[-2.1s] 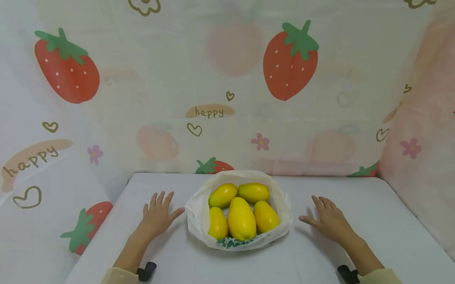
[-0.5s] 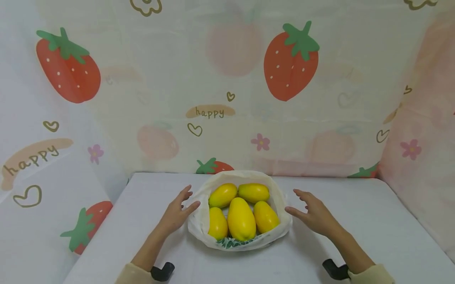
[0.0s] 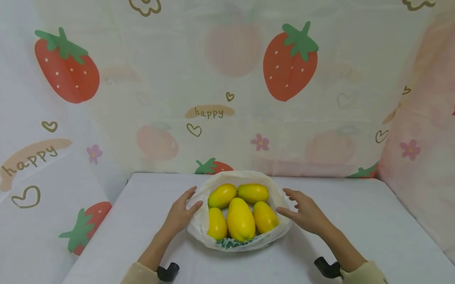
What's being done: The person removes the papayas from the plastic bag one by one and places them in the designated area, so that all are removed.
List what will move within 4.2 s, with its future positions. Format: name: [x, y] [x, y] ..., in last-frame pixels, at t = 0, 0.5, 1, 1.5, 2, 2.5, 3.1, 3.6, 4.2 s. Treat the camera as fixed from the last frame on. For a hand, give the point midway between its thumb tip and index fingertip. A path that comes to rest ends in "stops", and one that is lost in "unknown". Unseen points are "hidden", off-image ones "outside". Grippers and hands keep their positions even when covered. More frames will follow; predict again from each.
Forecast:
right hand: [273, 195] [262, 198] [256, 202] [256, 206] [256, 211] [254, 211] [254, 209] [256, 206] [259, 202]

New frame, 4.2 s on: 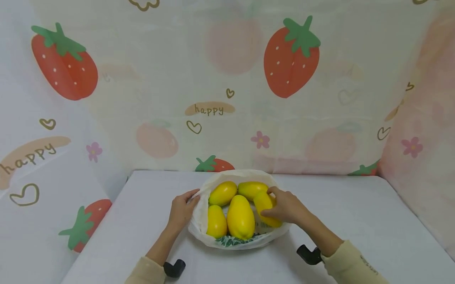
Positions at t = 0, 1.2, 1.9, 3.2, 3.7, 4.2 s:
small yellow papaya: [268, 210] [281, 194] [293, 183] [305, 178] [305, 180] [309, 183]
right hand: [260, 200] [270, 185] [284, 176] [296, 171] [297, 174] [300, 176]

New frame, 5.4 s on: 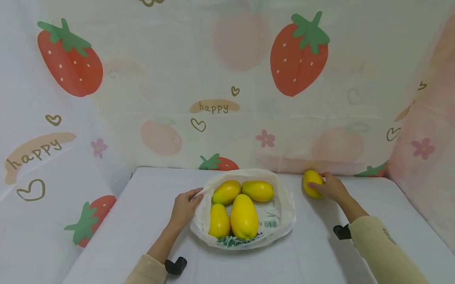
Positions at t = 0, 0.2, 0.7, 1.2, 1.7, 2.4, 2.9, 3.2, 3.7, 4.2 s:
right hand: [307, 177] [305, 177] [303, 178] [301, 176] [291, 173] [272, 177] [259, 184] [252, 189] [243, 196] [241, 199]

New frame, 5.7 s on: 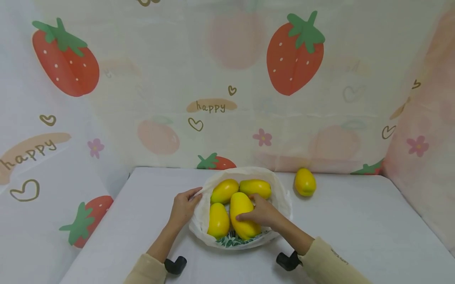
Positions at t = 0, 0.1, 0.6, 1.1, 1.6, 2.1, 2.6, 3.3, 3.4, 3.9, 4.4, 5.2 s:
large yellow papaya: [245, 216] [245, 215] [248, 211] [253, 206] [256, 203] [260, 199] [267, 193] [280, 184] [282, 184] [297, 177] [311, 173] [330, 175]
right hand: [240, 203] [240, 203] [243, 200] [248, 194] [251, 191] [255, 188] [261, 182] [273, 175] [275, 174] [288, 169] [300, 165] [318, 167]

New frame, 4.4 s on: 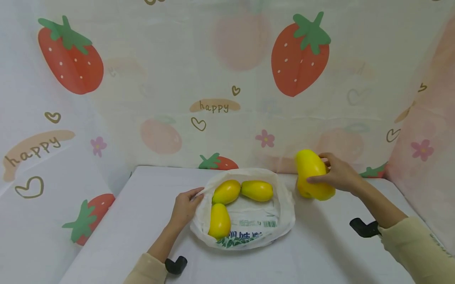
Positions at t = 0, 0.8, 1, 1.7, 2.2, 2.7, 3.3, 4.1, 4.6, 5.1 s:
large yellow papaya: [314, 175] [333, 178] [334, 179] [336, 188] stops
right hand: [303, 167] [321, 169] [322, 171] [324, 179] [323, 180] [322, 181] [322, 180] [322, 178] [323, 177] [324, 173]

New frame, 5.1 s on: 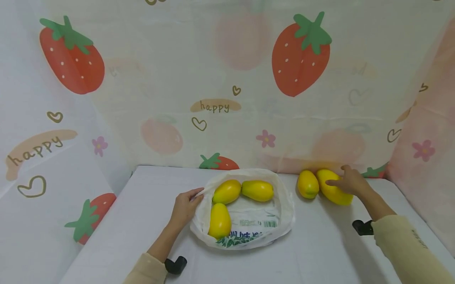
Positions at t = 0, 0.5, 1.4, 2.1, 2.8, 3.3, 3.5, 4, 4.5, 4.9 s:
right hand: [324, 173] [312, 165] [282, 165] [259, 175] [236, 187] [225, 197] [223, 200] [220, 205] [217, 206] [215, 207]

